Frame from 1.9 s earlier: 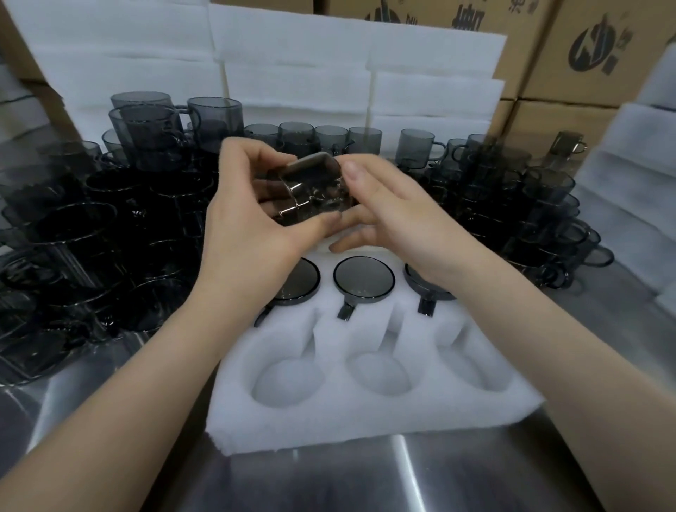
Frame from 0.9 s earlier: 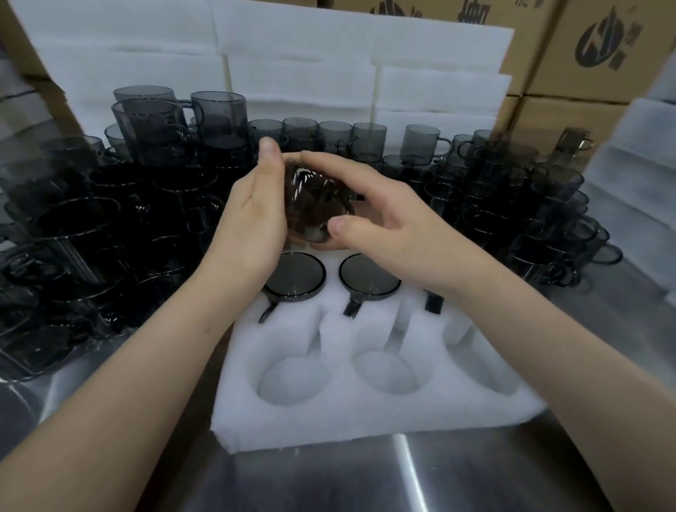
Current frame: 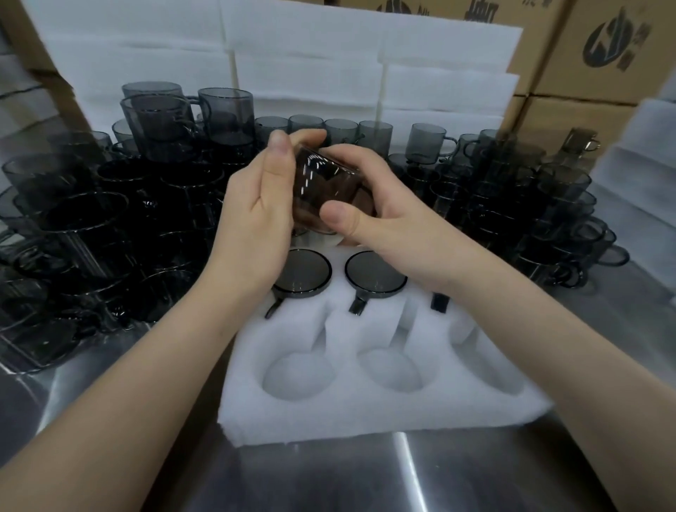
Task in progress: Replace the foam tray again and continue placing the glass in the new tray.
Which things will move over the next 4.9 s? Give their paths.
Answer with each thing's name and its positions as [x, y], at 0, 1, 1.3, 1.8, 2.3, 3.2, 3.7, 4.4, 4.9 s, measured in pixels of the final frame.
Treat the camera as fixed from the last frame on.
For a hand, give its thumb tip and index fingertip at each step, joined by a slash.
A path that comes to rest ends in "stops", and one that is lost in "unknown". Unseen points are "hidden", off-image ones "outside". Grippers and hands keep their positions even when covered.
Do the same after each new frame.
smoky glass mug: [325, 190] [312, 194] [338, 195] [333, 201] [326, 207] [314, 187] [343, 192] [321, 183] [338, 178]
left hand: [276, 133]/[324, 138] [276, 125]/[327, 155] [357, 195]/[347, 133] [339, 173]/[353, 139] [316, 148]/[317, 108] [327, 165]/[314, 121] [316, 137]/[356, 183] [276, 128]/[356, 173] [307, 135]/[340, 161]
right hand: [318, 205]/[319, 157] [327, 215]/[327, 152] [311, 239]/[331, 159] [315, 238]/[331, 160] [311, 258]/[333, 147] [338, 197]/[324, 154] [341, 183]/[366, 179] [334, 211]/[340, 172] [353, 175]/[366, 176]

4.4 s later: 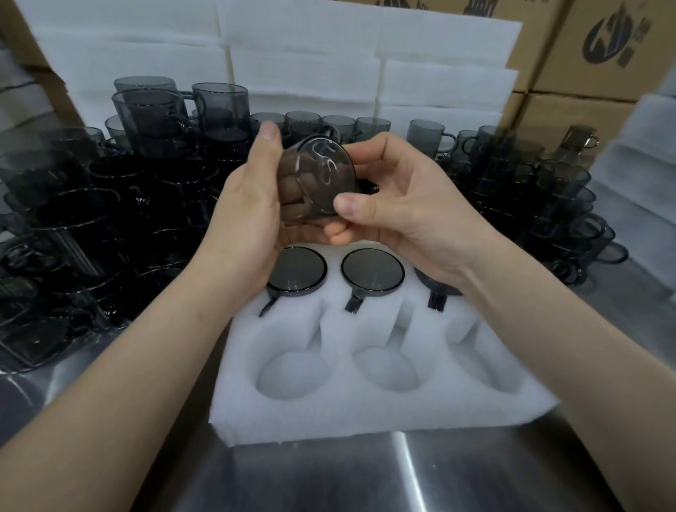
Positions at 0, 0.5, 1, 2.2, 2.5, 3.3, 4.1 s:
smoky glass mug: [317, 179] [334, 174] [318, 235] [299, 272] [299, 280] hidden [291, 304]
white foam tray: [376, 345] [376, 345] [376, 345] [369, 306] stops
left hand: [271, 123]/[352, 169] [302, 130]/[336, 157] [387, 202]/[338, 189] [344, 286]/[333, 251] [365, 284]/[331, 259] [383, 245]/[357, 234] [348, 240]/[347, 217]
right hand: [330, 208]/[336, 168] [350, 171]/[362, 172] [378, 160]/[357, 168] [342, 229]/[342, 230] [344, 227]/[341, 230] [459, 157]/[445, 164] [467, 194]/[467, 197]

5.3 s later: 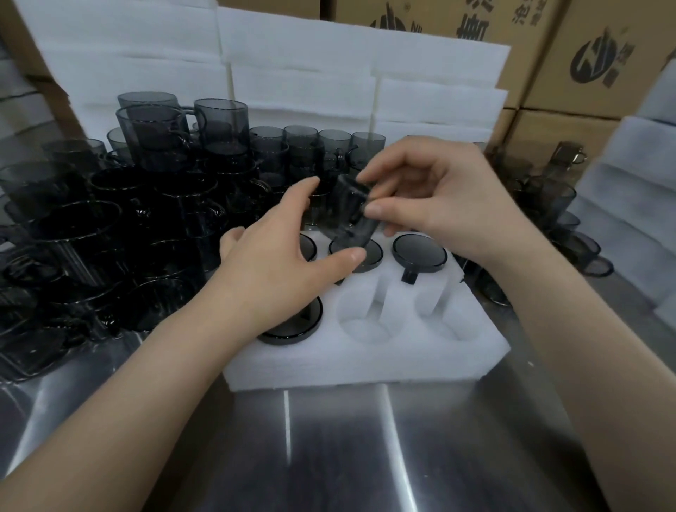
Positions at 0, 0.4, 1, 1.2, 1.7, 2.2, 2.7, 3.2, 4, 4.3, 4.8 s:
smoky glass mug: [352, 211] [328, 194] [336, 205] [334, 197] [324, 191] [338, 203] [327, 195] [318, 191] [320, 196] [327, 196] [354, 198]
left hand: [368, 246]/[328, 168] [367, 221]/[339, 179] [369, 232]/[347, 186] [360, 224]/[336, 187] [348, 214]/[317, 182] [351, 236]/[341, 185] [343, 219]/[333, 146] [356, 224]/[332, 152] [334, 187]/[323, 154] [360, 219]/[337, 166] [346, 202]/[336, 127]
right hand: [367, 209]/[364, 183] [341, 194]/[340, 155] [334, 207]/[325, 163] [335, 193]/[333, 177] [329, 187]/[341, 177] [329, 224]/[315, 171] [353, 180]/[349, 196] [350, 193]/[356, 222] [376, 182]/[352, 193] [373, 159]/[380, 213] [359, 169]/[347, 157]

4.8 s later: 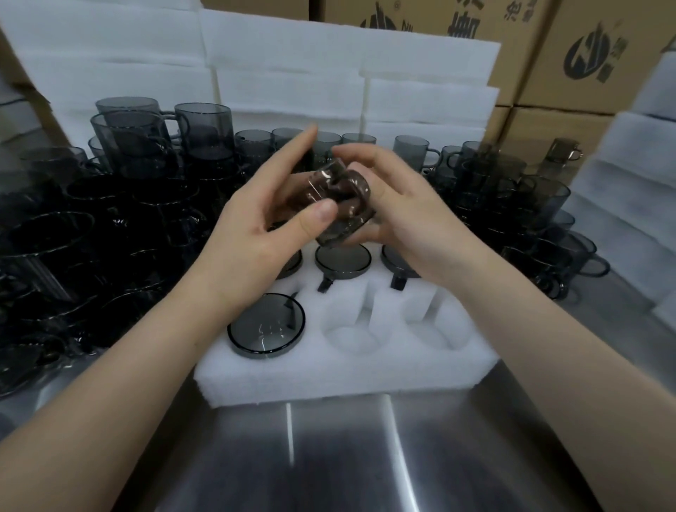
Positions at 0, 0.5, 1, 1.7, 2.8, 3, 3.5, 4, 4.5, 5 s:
smoky glass mug: [338, 203] [334, 204] [342, 201] [329, 200] [334, 207] [325, 218] [332, 226] [336, 216] [335, 213] [339, 205]
left hand: [329, 208]/[316, 130] [364, 237]/[344, 172] [368, 243]/[334, 186] [329, 238]/[329, 156] [365, 254]/[329, 128] [357, 246]/[313, 125] [348, 249]/[332, 141] [359, 242]/[326, 112] [365, 261]/[334, 138] [347, 247]/[341, 130]
right hand: [342, 173]/[330, 161] [342, 173]/[322, 141] [363, 155]/[331, 145] [347, 168]/[317, 155] [333, 180]/[300, 166] [312, 226]/[293, 175] [332, 192]/[298, 181] [334, 184]/[300, 171] [327, 201]/[332, 164] [340, 170]/[321, 164]

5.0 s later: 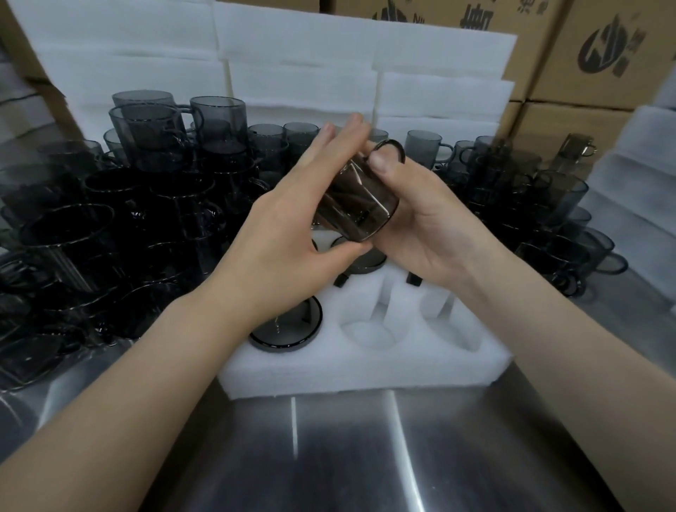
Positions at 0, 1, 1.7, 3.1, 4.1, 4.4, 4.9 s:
smoky glass mug: [357, 198] [351, 192] [339, 193] [345, 204] [340, 206] [334, 200] [363, 236]
left hand: [364, 242]/[361, 122] [349, 226]/[341, 147] [352, 230]/[332, 157] [373, 233]/[344, 189] [344, 186]/[346, 148] [365, 225]/[343, 153] [300, 155]/[323, 157]
right hand: [358, 164]/[340, 157] [368, 153]/[366, 165] [357, 187]/[332, 160] [334, 208]/[336, 197] [358, 178]/[314, 172] [381, 142]/[338, 161] [378, 256]/[336, 181]

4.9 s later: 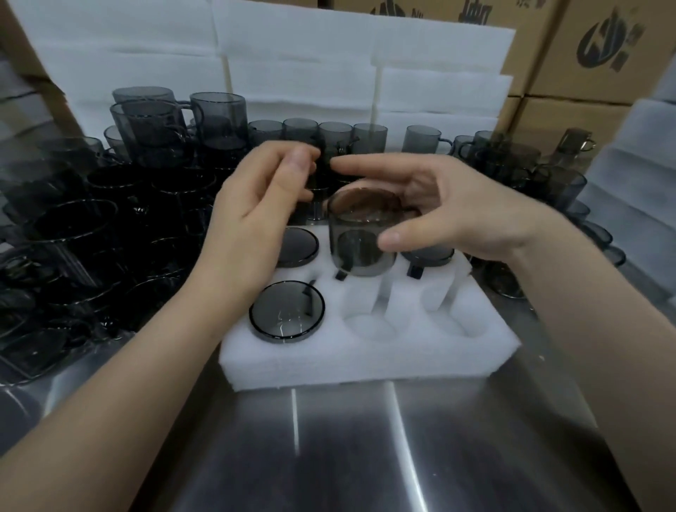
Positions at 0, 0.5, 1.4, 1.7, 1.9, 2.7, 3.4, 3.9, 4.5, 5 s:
smoky glass mug: [364, 230] [384, 287] [377, 303] [375, 309] stops
smoky glass mug: hidden hidden hidden hidden hidden [396, 168] [337, 201] [324, 182] [337, 204] [340, 183]
left hand: [301, 149]/[324, 152] [309, 171]/[330, 202] [271, 155]/[305, 177] [276, 159]/[307, 180] [290, 174]/[315, 191] [353, 221]/[344, 164] [360, 237]/[342, 143] [354, 218]/[335, 158] [365, 246]/[337, 151] [360, 224]/[340, 136]
right hand: [379, 249]/[337, 175] [424, 309]/[344, 270] [294, 286]/[298, 228] [295, 256]/[297, 226] [417, 164]/[410, 177] [381, 148]/[397, 122] [329, 186]/[339, 170] [351, 185]/[324, 147] [325, 193]/[356, 177] [361, 150]/[314, 172]

